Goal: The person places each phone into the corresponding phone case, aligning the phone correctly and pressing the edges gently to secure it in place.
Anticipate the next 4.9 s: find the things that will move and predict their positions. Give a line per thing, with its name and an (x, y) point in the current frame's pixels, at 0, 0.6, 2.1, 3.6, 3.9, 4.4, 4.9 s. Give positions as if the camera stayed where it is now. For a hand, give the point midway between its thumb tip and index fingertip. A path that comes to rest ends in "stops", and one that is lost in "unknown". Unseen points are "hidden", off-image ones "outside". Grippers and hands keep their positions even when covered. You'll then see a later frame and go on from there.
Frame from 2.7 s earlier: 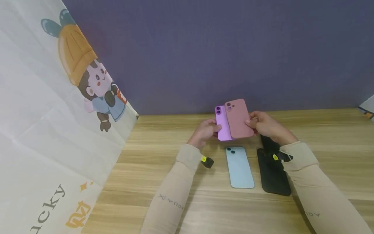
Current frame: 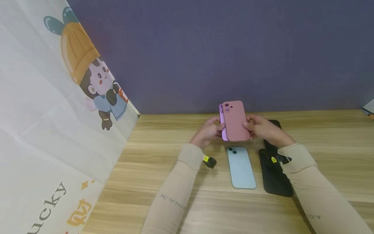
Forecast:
left hand: (228, 125) (228, 125) (229, 126) (231, 125) (230, 124) (230, 125) (235, 129)
right hand: (246, 124) (248, 123) (244, 125) (241, 129) (239, 129) (241, 129) (252, 115)

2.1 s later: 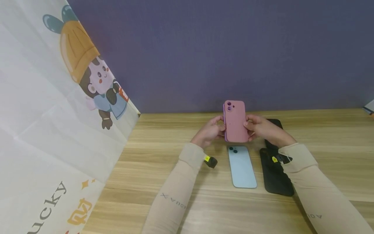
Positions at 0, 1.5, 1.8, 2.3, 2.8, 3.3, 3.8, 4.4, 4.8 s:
pink phone case: (236, 122) (234, 121) (232, 120) (233, 120) (238, 126) (241, 128) (241, 129) (243, 135) (243, 135)
left hand: (230, 125) (232, 125) (231, 124) (231, 124) (236, 128) (238, 129) (238, 129) (240, 136) (241, 136)
right hand: (245, 124) (242, 128) (240, 129) (241, 129) (253, 114) (257, 112) (255, 112) (250, 113) (250, 114)

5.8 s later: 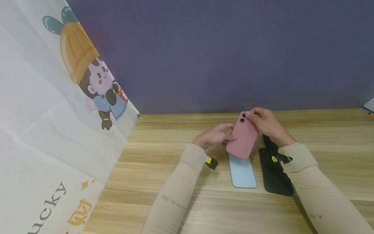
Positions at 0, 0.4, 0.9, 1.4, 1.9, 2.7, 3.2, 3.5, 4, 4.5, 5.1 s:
pink phone case: (242, 135) (243, 135) (243, 135) (244, 136) (245, 136) (241, 129) (238, 122) (237, 121) (237, 122) (237, 123) (241, 116)
left hand: (241, 136) (241, 136) (242, 136) (243, 135) (243, 134) (239, 128) (235, 124) (234, 123) (234, 124) (235, 126) (238, 131)
right hand: (250, 115) (250, 115) (251, 115) (252, 114) (252, 115) (250, 113) (243, 120) (242, 123) (241, 124) (241, 124) (246, 118)

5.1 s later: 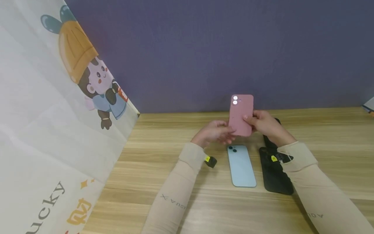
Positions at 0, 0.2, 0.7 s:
pink phone case: (241, 115) (241, 112) (242, 103)
left hand: (238, 131) (239, 129) (241, 119)
right hand: (246, 117) (247, 115) (247, 105)

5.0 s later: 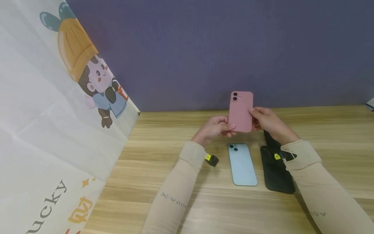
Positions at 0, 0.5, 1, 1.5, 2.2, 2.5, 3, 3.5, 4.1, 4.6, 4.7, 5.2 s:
pink phone case: (241, 112) (242, 111) (240, 112) (237, 117) (237, 119) (240, 124) (240, 125) (240, 124) (237, 120) stops
right hand: (251, 112) (252, 112) (251, 113) (247, 115) (247, 115) (253, 110) (254, 111) (255, 111) (248, 115) (247, 119) stops

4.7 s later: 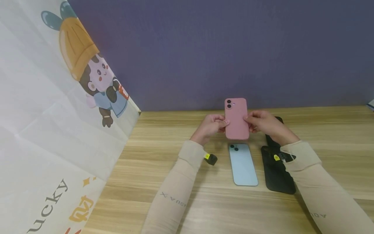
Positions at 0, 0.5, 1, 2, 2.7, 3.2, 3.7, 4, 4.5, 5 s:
pink phone case: (237, 119) (237, 119) (237, 120) (238, 120) (242, 119) (247, 123) (250, 126) (253, 126) (253, 128) (252, 130)
right hand: (247, 119) (247, 120) (247, 121) (248, 121) (252, 119) (256, 122) (260, 125) (261, 126) (262, 128) (262, 130)

